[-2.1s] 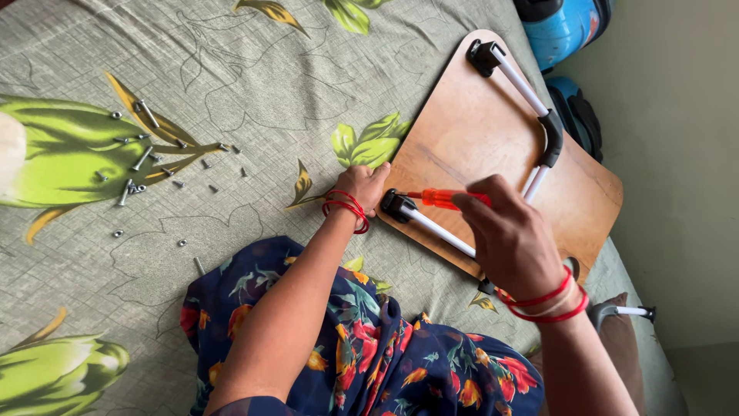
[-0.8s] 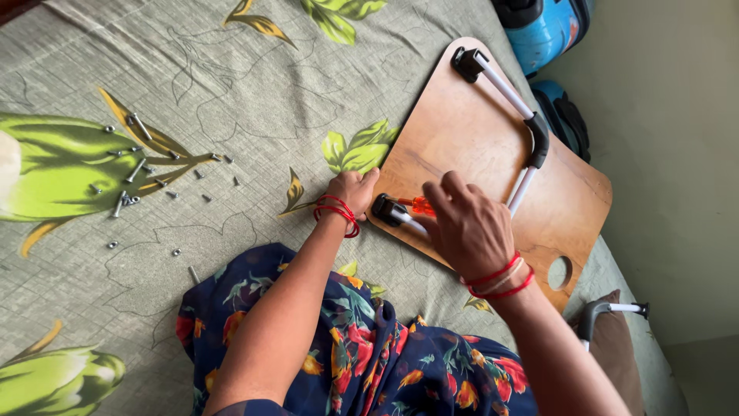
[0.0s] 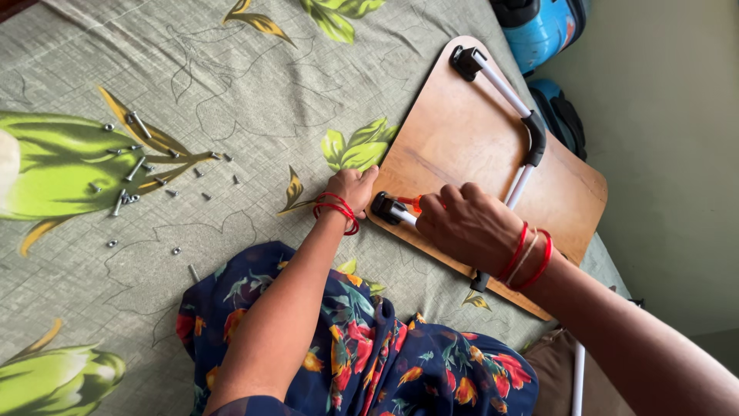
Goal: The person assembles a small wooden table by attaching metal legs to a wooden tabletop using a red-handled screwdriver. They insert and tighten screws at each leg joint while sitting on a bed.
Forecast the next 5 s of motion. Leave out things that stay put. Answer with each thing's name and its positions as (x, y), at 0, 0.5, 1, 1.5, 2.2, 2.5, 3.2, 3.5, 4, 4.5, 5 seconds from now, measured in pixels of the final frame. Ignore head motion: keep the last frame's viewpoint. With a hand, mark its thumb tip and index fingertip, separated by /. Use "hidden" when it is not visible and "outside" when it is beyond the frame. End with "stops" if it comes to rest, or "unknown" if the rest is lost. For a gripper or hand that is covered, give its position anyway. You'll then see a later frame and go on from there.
red-handled screwdriver: (415, 203) (427, 194) (413, 198) (409, 202) (401, 199) (399, 196) (398, 195) (401, 193) (405, 193) (434, 178) (285, 174)
left hand: (376, 164)/(369, 187) (377, 165)/(367, 193) (377, 167)/(367, 195) (377, 170)/(366, 194) (379, 172)/(365, 199) (380, 171)/(366, 198) (379, 172)/(366, 192) (379, 173)/(366, 191) (381, 176)/(365, 189) (370, 161)/(369, 185) (374, 163)/(384, 167)
right hand: (437, 227)/(442, 223) (427, 204)/(440, 185) (424, 203)/(431, 197) (428, 216)/(436, 212) (415, 202)/(418, 197) (416, 200)/(419, 193) (417, 200)/(415, 186) (422, 196)/(416, 183) (427, 195)/(421, 189) (446, 189)/(448, 180) (318, 182)/(300, 160)

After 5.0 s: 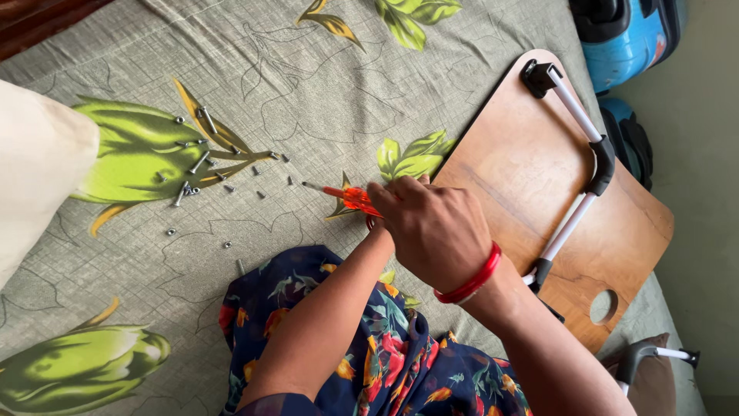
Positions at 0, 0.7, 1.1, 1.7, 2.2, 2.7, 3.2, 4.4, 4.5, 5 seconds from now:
red-handled screwdriver: (356, 199) (498, 229) (508, 232) (503, 235) (504, 239) (555, 285) (525, 282) (509, 268) stops
small metal screw: (289, 180) (411, 173) (439, 170) (430, 175) (434, 184) (473, 239) (454, 246) hidden hidden hidden
left hand: (424, 182)/(433, 187) (432, 170)/(436, 181) (435, 163)/(440, 176) (429, 162)/(430, 174) (439, 172)/(438, 184) (428, 187)/(419, 180) (416, 225)/(427, 177) (424, 211)/(424, 177) stops
right hand: (387, 211)/(373, 186) (511, 261)/(521, 226) (514, 260)/(529, 233) (507, 260)/(521, 235) (509, 262)/(523, 240) (570, 308)/(590, 296) (535, 296)/(552, 284) (534, 292)/(535, 269) (533, 293)/(534, 271) (530, 297)/(532, 277)

